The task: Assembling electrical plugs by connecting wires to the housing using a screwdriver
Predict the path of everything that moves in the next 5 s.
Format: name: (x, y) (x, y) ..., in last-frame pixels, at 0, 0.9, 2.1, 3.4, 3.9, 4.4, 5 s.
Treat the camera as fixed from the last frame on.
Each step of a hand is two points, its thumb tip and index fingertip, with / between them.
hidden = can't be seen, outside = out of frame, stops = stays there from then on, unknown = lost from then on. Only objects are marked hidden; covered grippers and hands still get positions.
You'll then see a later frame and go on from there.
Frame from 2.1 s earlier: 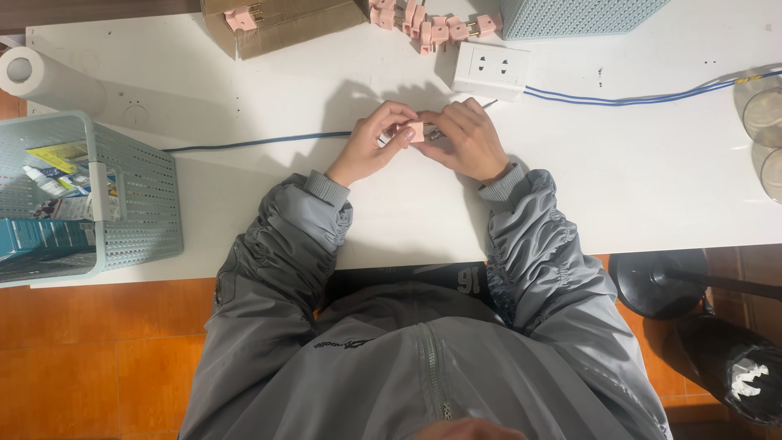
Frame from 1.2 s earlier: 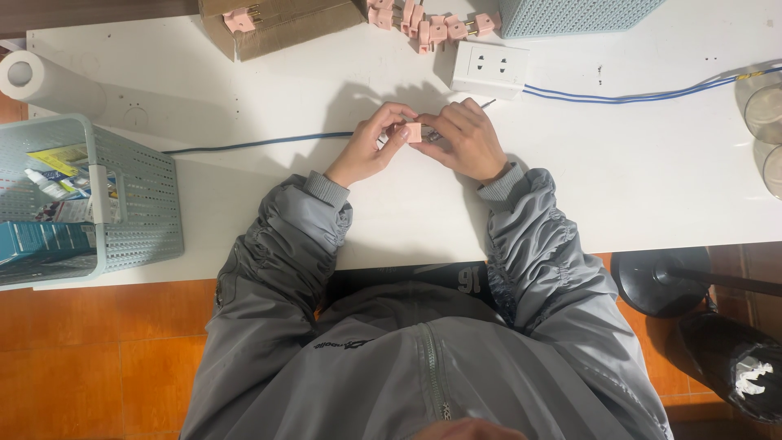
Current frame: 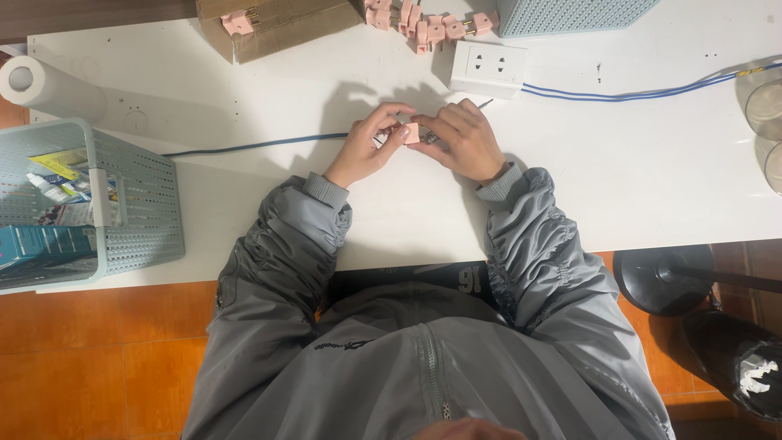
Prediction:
pink two-pin plug: (411, 132) (409, 133) (410, 132) (385, 92) (352, 71) (387, 95) (400, 111)
clear-handled screwdriver: (457, 121) (456, 122) (458, 121) (453, 117) (429, 109) (432, 120) (429, 125)
left hand: (406, 132)/(412, 113) (407, 134)/(412, 110) (405, 129)/(413, 114) (377, 106)/(373, 88) (355, 88)/(350, 73) (387, 105)/(387, 95) (398, 114)/(407, 111)
right hand: (410, 144)/(415, 120) (409, 143)/(415, 121) (409, 143)/(416, 120) (418, 120)/(421, 101) (400, 113)/(396, 112) (404, 111)/(400, 109) (410, 117)/(407, 113)

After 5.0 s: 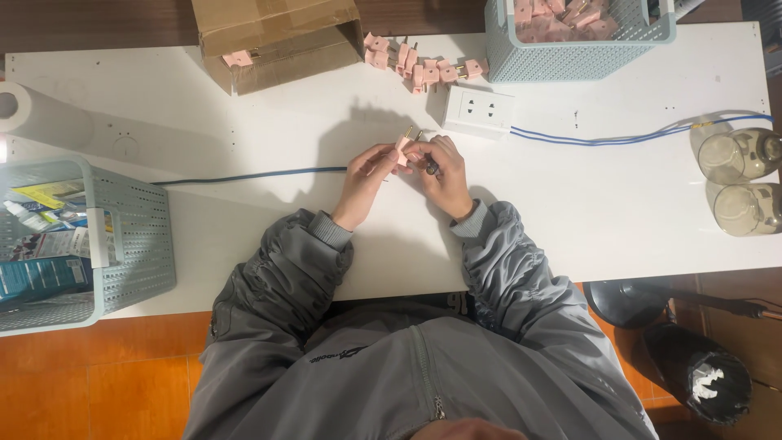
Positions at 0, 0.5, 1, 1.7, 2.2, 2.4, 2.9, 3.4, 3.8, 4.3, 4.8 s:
pink two-pin plug: (402, 149) (402, 148) (395, 141) (370, 120) (376, 121) (377, 122) (380, 125) (387, 129) stops
clear-handled screwdriver: (429, 163) (432, 163) (449, 140) (435, 140) (420, 143) (422, 144) (418, 138) (421, 139) stops
left hand: (401, 153)/(408, 148) (397, 155)/(405, 152) (384, 146)/(393, 139) (360, 130)/(366, 121) (367, 131)/(372, 123) (369, 132)/(371, 124) (378, 136)/(373, 132) (386, 141)/(377, 137) stops
right hand: (411, 155)/(408, 151) (409, 154)/(407, 150) (448, 133)/(437, 119) (425, 143)/(429, 129) (419, 147)/(422, 139) (420, 146)/(424, 139) (426, 143)/(425, 137) (425, 140)/(427, 140) (420, 143)/(424, 140) stops

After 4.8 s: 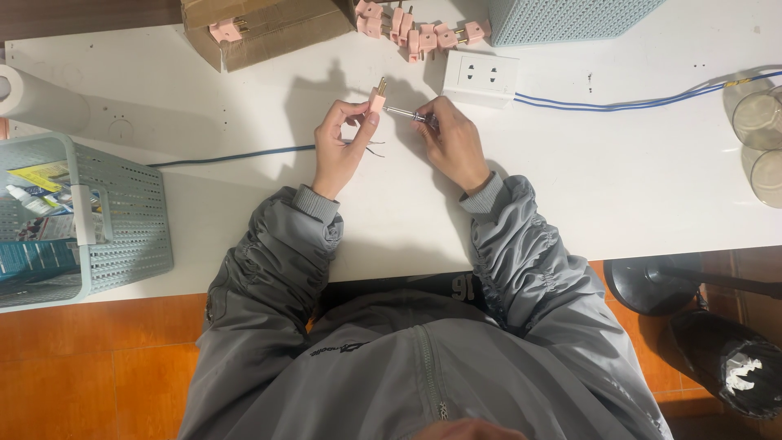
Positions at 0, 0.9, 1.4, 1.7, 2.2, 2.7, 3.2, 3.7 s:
clear-handled screwdriver: (418, 117) (418, 115) (420, 117) (419, 113) (417, 112) (416, 116) (403, 126) (399, 130)
left hand: (375, 115)/(367, 109) (374, 116)/(366, 109) (375, 116)/(366, 110) (375, 117)/(367, 110) (373, 116)/(365, 109) (366, 113)/(360, 106) (360, 113)/(358, 108) (354, 113)/(352, 109)
right hand: (411, 121)/(420, 115) (412, 125)/(424, 108) (415, 123)/(424, 110) (418, 113)/(419, 115) (415, 115)/(417, 114) (413, 122)/(416, 116) (404, 128)/(402, 138) (400, 127)/(398, 130)

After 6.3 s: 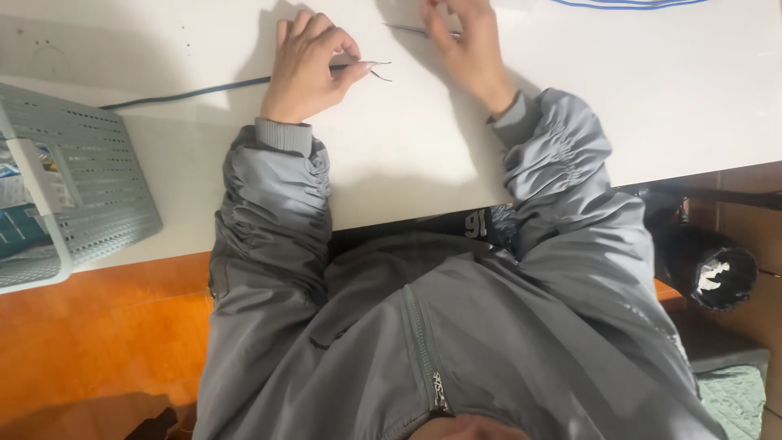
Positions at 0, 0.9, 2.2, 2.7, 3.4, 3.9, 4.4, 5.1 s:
pink two-pin plug: hidden hidden outside (427, 41) (427, 66) (421, 64) stops
clear-handled screwdriver: (425, 31) (425, 31) outside outside (472, 15) (456, 30) (436, 36) (440, 42)
dark blue cable with stripped ends: (242, 83) (250, 81) (226, 63) stops
left hand: (368, 66)/(351, 61) (385, 52)/(372, 64) outside (409, 47)/(422, 40) (433, 77)/(428, 57) (428, 76)/(414, 59) (420, 79)/(404, 57) (424, 86)/(400, 64)
right hand: (433, 16)/(424, 18) (406, 44)/(412, 48) outside outside (480, 7)/(483, 3) (462, 30)/(454, 10) (423, 37)/(417, 22) (426, 45)/(424, 22)

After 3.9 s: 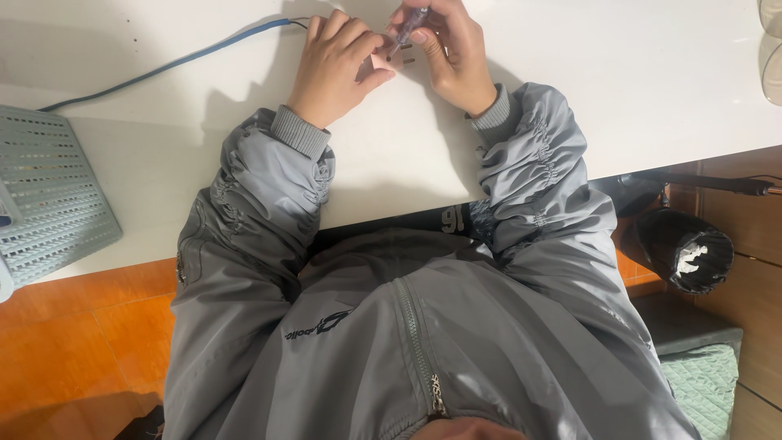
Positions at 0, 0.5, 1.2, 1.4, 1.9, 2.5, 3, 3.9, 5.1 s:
clear-handled screwdriver: (408, 28) (388, 34) (394, 40) (396, 35) (398, 28) (403, 25) (401, 26) (399, 28) (394, 38)
left hand: (394, 71)/(378, 53) (387, 73)/(369, 51) (391, 82)/(365, 59) (386, 79)/(367, 59) (384, 76)/(359, 62) (386, 75)/(361, 62) (386, 77)/(362, 62) (386, 75)/(361, 62) (382, 76)/(370, 56)
right hand: (417, 26)/(408, 5) (376, 34)/(370, 18) (381, 43)/(377, 18) (391, 38)/(379, 8) (401, 30)/outside (395, 29)/outside (394, 30)/outside (389, 32)/outside (391, 43)/(378, 12)

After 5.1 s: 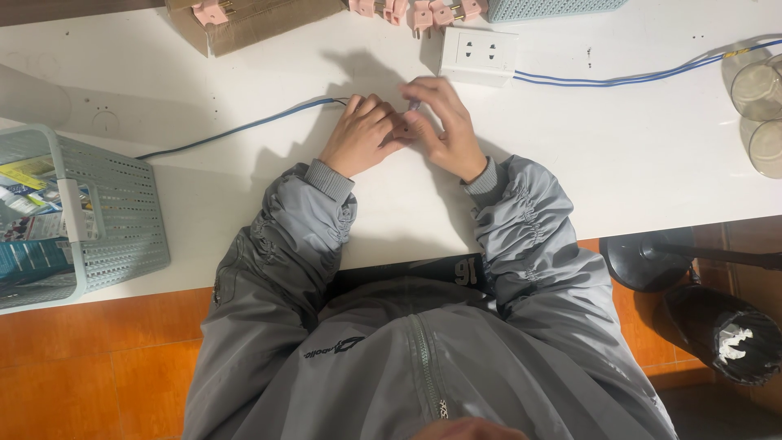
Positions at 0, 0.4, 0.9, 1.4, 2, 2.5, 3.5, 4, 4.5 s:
pink two-pin plug: (402, 128) (402, 130) (407, 123) (363, 88) (365, 85) (358, 81) (399, 132) stops
clear-handled screwdriver: (413, 108) (412, 108) (468, 94) (450, 138) (446, 133) (434, 117) (444, 126) (472, 106) (448, 93)
pink plug cover: hidden hidden hidden hidden hidden hidden (401, 131) (428, 99) (428, 101)
left hand: (405, 141)/(396, 125) (405, 143)/(398, 128) (401, 114)/(409, 103) (342, 76)/(346, 85) (344, 75)/(346, 76) (339, 71)/(344, 70) (388, 119)/(387, 108) (405, 139)/(401, 117) (405, 132)/(398, 128)
right hand: (411, 112)/(402, 90) (400, 120)/(401, 92) (443, 88)/(457, 94) (411, 138)/(409, 135) (405, 127)/(402, 121) (397, 114)/(393, 102) (398, 141)/(405, 119) (439, 109)/(443, 84) (441, 88)/(450, 88)

